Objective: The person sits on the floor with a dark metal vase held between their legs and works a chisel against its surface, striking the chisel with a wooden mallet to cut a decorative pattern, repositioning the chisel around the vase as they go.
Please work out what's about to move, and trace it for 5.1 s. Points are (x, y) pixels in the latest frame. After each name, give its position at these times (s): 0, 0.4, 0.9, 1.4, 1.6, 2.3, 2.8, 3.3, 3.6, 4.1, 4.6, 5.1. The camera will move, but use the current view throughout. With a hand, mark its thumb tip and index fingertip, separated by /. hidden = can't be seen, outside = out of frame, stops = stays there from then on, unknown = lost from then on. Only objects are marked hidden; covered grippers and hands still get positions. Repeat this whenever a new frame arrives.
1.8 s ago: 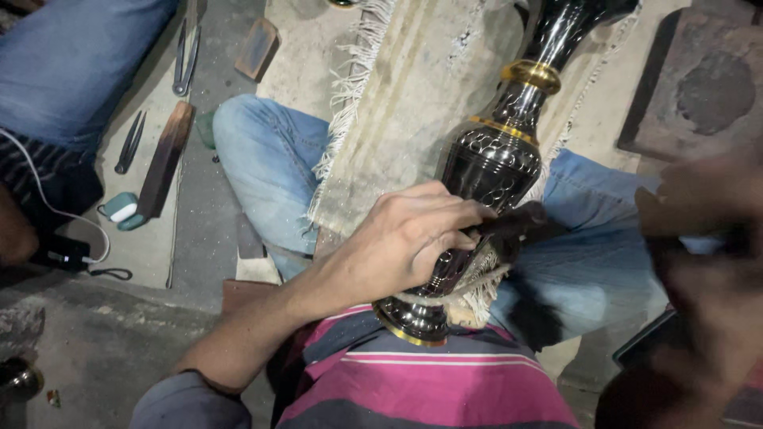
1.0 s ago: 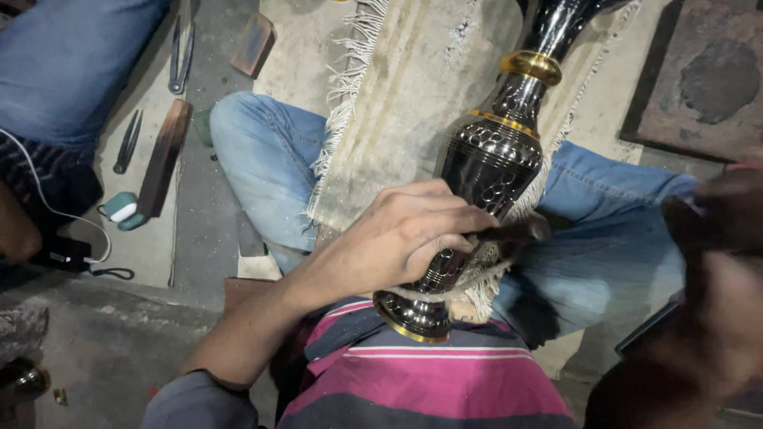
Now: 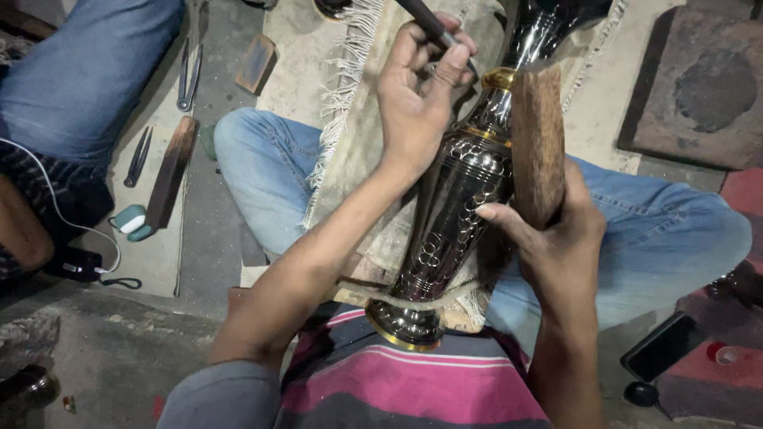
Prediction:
black metal vase with gold bands: (473, 167) (466, 170) (463, 165) (457, 164) (448, 161) (448, 161) (456, 161) stops
dark slim chisel: (434, 29) (408, 26) (405, 46) (405, 41) (389, 39) (382, 38) (405, 151) (414, 177) (408, 172) (508, 188) (525, 222) (525, 222)
wooden stick mallet: (538, 149) (541, 153) (546, 148) (523, 134) (520, 125) (521, 123) (633, 187) (594, 136) (537, 109) (701, 211) (652, 255) (684, 275)
left hand: (462, 45)/(452, 21) (437, 49)/(430, 23) (431, 66)/(422, 48) (433, 45)/(424, 25) (419, 46)/(410, 20) (409, 46)/(398, 21) (427, 185)/(413, 143) (435, 196)/(419, 178) (432, 195)/(415, 178) (457, 204)/(489, 174) (469, 217)/(510, 207) (462, 207)/(511, 201)
right hand: (478, 208)/(529, 162) (480, 211)/(515, 156) (475, 211)/(511, 152) (471, 208)/(509, 138) (468, 199)/(495, 122) (466, 202)/(497, 128) (511, 185)/(571, 143) (572, 195)/(644, 127) (620, 127)/(601, 49) (629, 204)/(713, 142) (615, 271)/(680, 258) (629, 250)/(675, 229)

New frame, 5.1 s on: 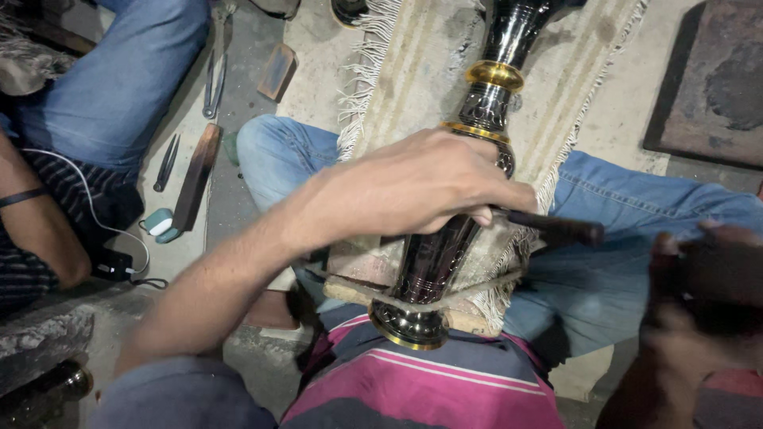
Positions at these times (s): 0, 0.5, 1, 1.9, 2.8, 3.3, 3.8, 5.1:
dark slim chisel: (544, 224) (439, 180) (522, 144) (542, 251) (529, 286) (538, 266) (548, 227) (523, 176)
wooden stick mallet: (719, 280) (573, 153) (671, 287) (609, 312) (569, 323) (638, 334) (641, 265) (697, 131)
left hand: (478, 209)/(528, 202) (450, 197)/(444, 175) (482, 193)/(499, 142) (499, 226)/(538, 231) (509, 246)/(532, 256) (507, 224)/(545, 233) (481, 198)/(541, 200) (471, 205)/(491, 172)
right hand: (657, 254)/(708, 232) (682, 246)/(650, 132) (588, 283)/(620, 275) (542, 287)/(583, 281) (551, 274)/(591, 285) (563, 263)/(613, 266) (602, 258)/(638, 252) (639, 203)/(660, 175)

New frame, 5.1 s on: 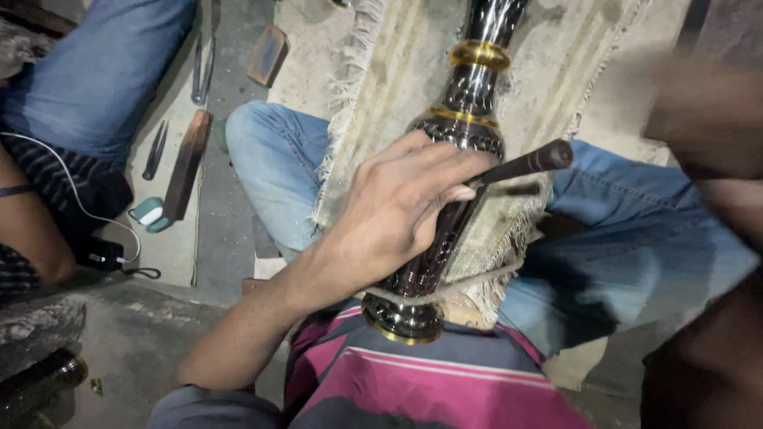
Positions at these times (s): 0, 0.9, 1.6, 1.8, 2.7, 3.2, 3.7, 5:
dark slim chisel: (521, 167) (426, 153) (536, 166) (544, 179) (534, 251) (542, 258) (523, 268) (538, 259)
wooden stick mallet: (703, 119) (636, 35) (723, 146) (698, 191) (686, 306) (701, 335) (692, 343) (736, 318)
left hand: (467, 196)/(488, 162) (446, 178)/(430, 158) (471, 187)/(507, 160) (472, 193)/(520, 164) (486, 212)/(538, 218) (485, 215)/(532, 227) (491, 229)/(535, 238) (479, 221)/(536, 228)
right hand: (640, 194)/(663, 166) (633, 109)/(647, 42) (636, 195)/(663, 171) (627, 210)/(659, 195) (603, 250)/(661, 256) (608, 264)/(660, 262) (623, 278)/(682, 293) (658, 276)/(707, 274)

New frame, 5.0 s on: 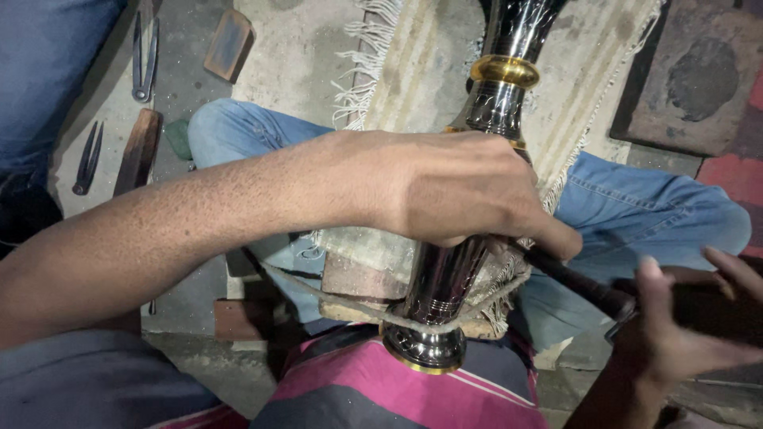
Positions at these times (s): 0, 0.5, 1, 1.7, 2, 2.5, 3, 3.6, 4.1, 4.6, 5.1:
dark slim chisel: (571, 279) (558, 291) (550, 285) (515, 211) (482, 177) (403, 165) (385, 188) (423, 165) (451, 172) (501, 185) (495, 226)
wooden stick mallet: (709, 307) (694, 325) (709, 304) (738, 167) (633, 107) (450, 59) (375, 83) (521, 65) (575, 90) (739, 133) (633, 200)
left hand: (503, 240)/(567, 248) (505, 244)/(561, 261) (510, 249)/(547, 257) (448, 215)/(497, 198) (444, 204)/(461, 175) (428, 195)/(425, 185) (426, 204)/(414, 197) (439, 196)/(429, 168) (444, 201)/(445, 168) (462, 214)/(483, 182) (463, 228)/(494, 213)
right hand: (641, 272)/(683, 269) (639, 281)/(682, 267) (671, 274)/(698, 271) (680, 175)/(720, 152) (669, 148)/(694, 89) (570, 83)/(540, 8) (487, 74)/outside (599, 135)/(629, 29) (626, 122)/(612, 68) (642, 156)/(670, 125) (633, 188)/(662, 169)

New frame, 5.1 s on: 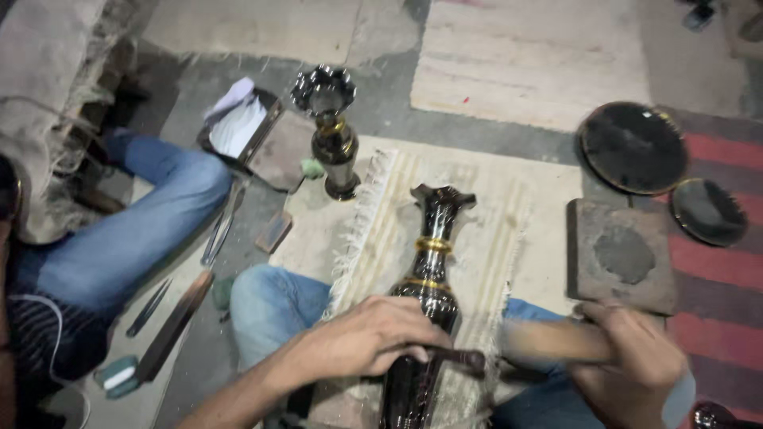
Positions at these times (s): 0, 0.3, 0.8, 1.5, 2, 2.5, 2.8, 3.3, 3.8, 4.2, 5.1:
dark slim chisel: (449, 355) (448, 373) (415, 341) (377, 303) (374, 305) (399, 299) (428, 310) (456, 317) (473, 336) (473, 366) (402, 302)
wooden stick mallet: (572, 341) (596, 381) (537, 381) (555, 272) (413, 235) (452, 224) (506, 266) (604, 323) (552, 351) (656, 426) (540, 304)
left hand: (425, 357)/(447, 344) (405, 355)/(444, 355) (397, 329)/(420, 327) (404, 323)/(387, 305) (399, 323)/(379, 309) (409, 324)/(402, 304) (420, 331)/(422, 302) (436, 340)/(446, 313) (436, 352)/(460, 328) (433, 365)/(461, 354) (408, 333)/(408, 306)
right hand: (571, 331)/(581, 313) (559, 341)/(580, 329) (527, 354)/(544, 330) (514, 317)/(546, 278) (483, 270)/(427, 200) (514, 265)/(472, 212) (550, 280)/(526, 247) (569, 337)/(579, 308) (546, 361)/(568, 350) (555, 376)/(575, 375) (523, 348)/(551, 304)

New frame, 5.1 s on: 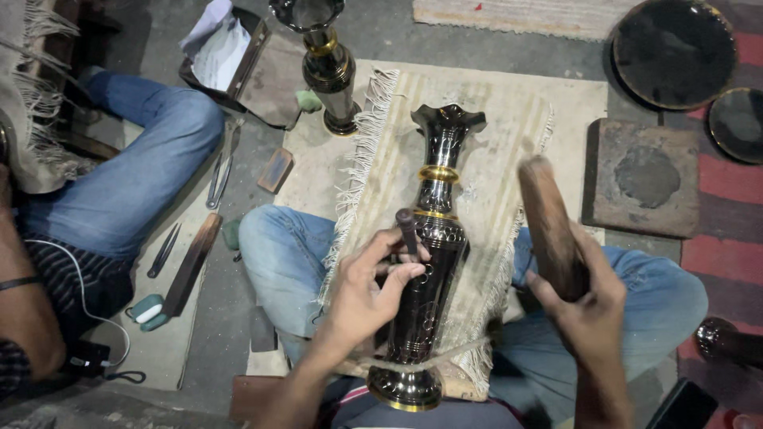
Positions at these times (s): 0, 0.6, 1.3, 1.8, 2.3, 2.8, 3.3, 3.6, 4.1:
dark slim chisel: (410, 236) (409, 241) (368, 255) (433, 217) (496, 270) (489, 278) (474, 256) (453, 240) (419, 227)
wooden stick mallet: (553, 232) (468, 194) (441, 200) (562, 264) (601, 294) (657, 333) (574, 254) (608, 211) (527, 122)
left hand: (417, 265)/(416, 239) (411, 262)/(412, 240) (398, 273)/(386, 267) (430, 248)/(432, 209) (454, 271)/(488, 259) (449, 273)/(482, 264) (438, 264)/(463, 247) (428, 255)/(443, 230) (418, 252)/(416, 232)
right hand: (533, 276)/(565, 232) (522, 214)/(477, 154) (479, 220)/(438, 177) (496, 275)/(523, 235) (570, 301)/(615, 288) (578, 293)/(614, 283) (582, 255)/(630, 216) (577, 231)/(592, 181) (549, 189)/(523, 140)

